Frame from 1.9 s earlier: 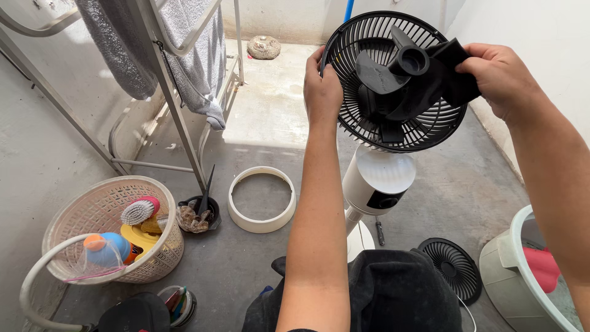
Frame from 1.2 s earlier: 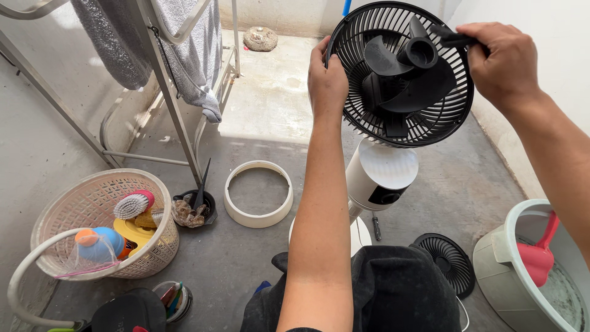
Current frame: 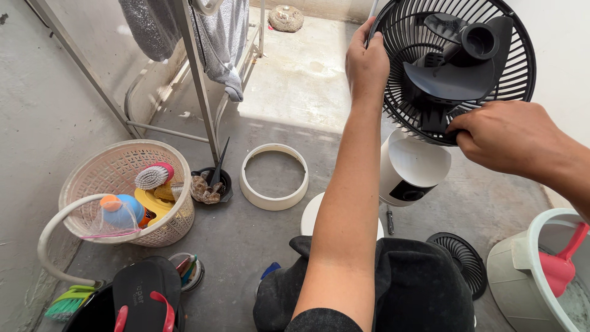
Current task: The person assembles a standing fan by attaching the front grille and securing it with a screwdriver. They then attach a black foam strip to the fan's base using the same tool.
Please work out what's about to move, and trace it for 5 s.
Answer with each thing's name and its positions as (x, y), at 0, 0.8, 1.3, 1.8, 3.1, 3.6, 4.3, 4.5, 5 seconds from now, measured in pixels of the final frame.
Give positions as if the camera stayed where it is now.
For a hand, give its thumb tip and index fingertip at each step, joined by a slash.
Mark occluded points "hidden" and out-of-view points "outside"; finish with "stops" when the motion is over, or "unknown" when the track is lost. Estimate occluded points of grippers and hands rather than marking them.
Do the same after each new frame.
black foam strip: (452, 125) (441, 119) (440, 118) outside (539, 122) (547, 105) (497, 145) (456, 148) (499, 194)
left hand: (376, 31)/(372, 14) (393, 29)/(391, 13) (390, 39)/(389, 26) (405, 110)/(365, 94) (400, 125)/(365, 97) (403, 123)/(367, 95) (399, 111)/(360, 87) (395, 110)/(357, 86) (394, 112)/(354, 93)
right hand: (470, 135)/(458, 132) (438, 122)/(419, 116) (424, 112)/(408, 103) outside (528, 120)/(516, 122) (539, 107)/(526, 109) (495, 157)/(475, 150) (456, 153)/(441, 148) (503, 187)/(502, 173)

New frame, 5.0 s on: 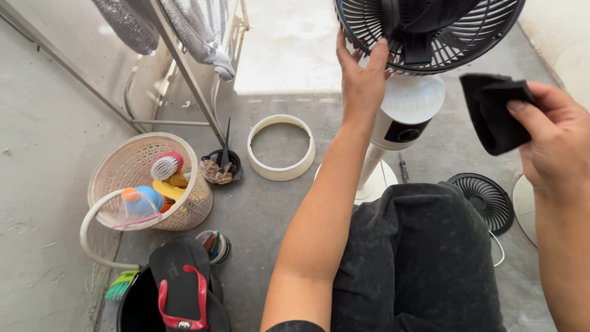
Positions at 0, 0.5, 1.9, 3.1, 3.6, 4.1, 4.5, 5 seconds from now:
black foam strip: (494, 111) (548, 273) hidden (537, 284) (537, 284) (537, 284) (537, 284) hidden
white plastic fan ring: (281, 148) (281, 148) (281, 148) hidden hidden (319, 111) (281, 162) (294, 134)
left hand: (382, 43)/(340, 31) (393, 36)/(355, 28) (319, 37)/(313, 27) unknown
right hand: (516, 107)/(514, 91) (549, 256)/(552, 254) (475, 202)/(467, 204) unknown

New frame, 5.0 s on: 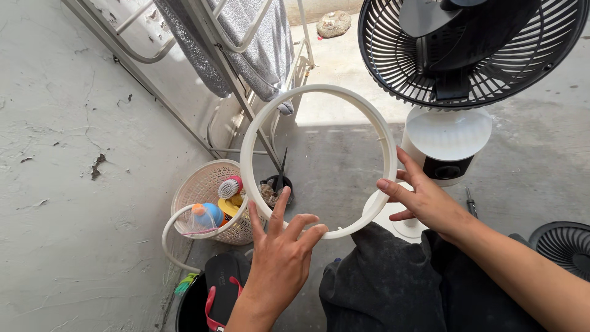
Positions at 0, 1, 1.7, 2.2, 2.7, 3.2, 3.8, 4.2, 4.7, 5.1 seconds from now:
white plastic fan ring: (319, 161) (315, 176) (298, 175) (289, 187) (299, 163) (295, 195) (287, 212) (285, 213) (518, 5) outside
left hand: (311, 240)/(323, 231) (268, 226)/(252, 204) (272, 222)/(257, 195) (259, 212)/(261, 194) (227, 219)/(248, 187) (244, 215)/(249, 178) (183, 238)/(198, 197) (187, 237)/(203, 194) outside outside
right hand: (380, 178)/(399, 147) (400, 185)/(405, 157) (377, 235)/(407, 157) (372, 248)/(397, 174) (372, 220)/(397, 153) (365, 228)/(368, 171) (367, 229)/(378, 214) (372, 227)/(390, 206) outside outside

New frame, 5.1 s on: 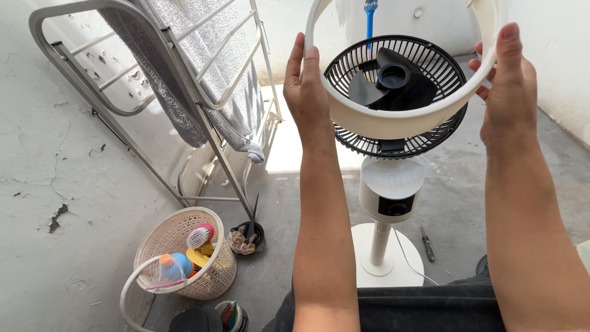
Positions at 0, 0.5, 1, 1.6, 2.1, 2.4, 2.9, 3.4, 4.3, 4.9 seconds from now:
white plastic fan ring: (404, 57) (409, 59) (396, 70) (393, 74) stops
left hand: (313, 51)/(305, 37) (327, 55)/(316, 43) (317, 57)/(305, 60) (321, 60)/(308, 74) (322, 63)/(305, 74) (323, 64)/(305, 74) (323, 63)/(304, 75) (322, 66)/(304, 76) (326, 70)/(304, 78) (326, 71)/(309, 87)
right hand: (513, 38)/(481, 44) (510, 53)/(485, 52) (492, 60)/(470, 61) (487, 66)/(454, 65) (485, 65)/(456, 62) (484, 66)/(458, 62) (484, 66)/(455, 63) (481, 66)/(454, 65) (483, 64)/(453, 67) (487, 63)/(450, 66)

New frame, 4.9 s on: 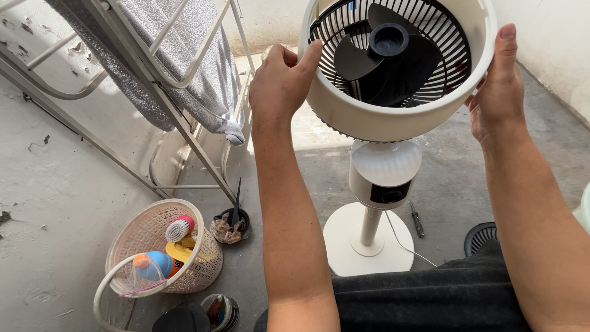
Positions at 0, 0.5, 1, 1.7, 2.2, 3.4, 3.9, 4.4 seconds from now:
left hand: (317, 47)/(298, 66) (316, 48)/(299, 66) (315, 51)/(300, 69) (321, 49)/(302, 70) (319, 48)/(302, 68) (316, 47)/(301, 61) (315, 45)/(300, 44) (315, 48)/(302, 47)

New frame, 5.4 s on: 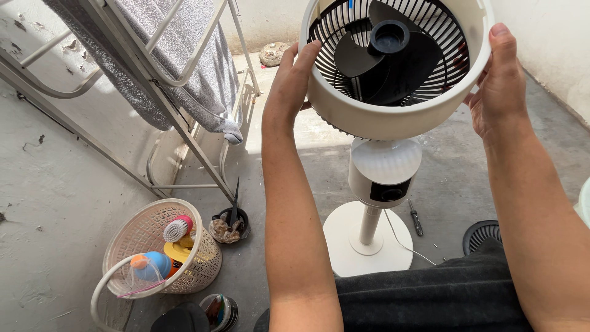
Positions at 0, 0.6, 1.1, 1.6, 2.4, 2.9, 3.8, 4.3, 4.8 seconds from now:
white plastic fan ring: (396, 54) (395, 55) (395, 55) (394, 56) (391, 53) (388, 48) (394, 52) (389, 49) (383, 54)
right hand: (499, 31)/(468, 34) (500, 34)/(467, 37) (500, 32)/(461, 35) (502, 29)/(463, 37) (496, 30)/(464, 32) outside outside outside (460, 78)/(446, 67)

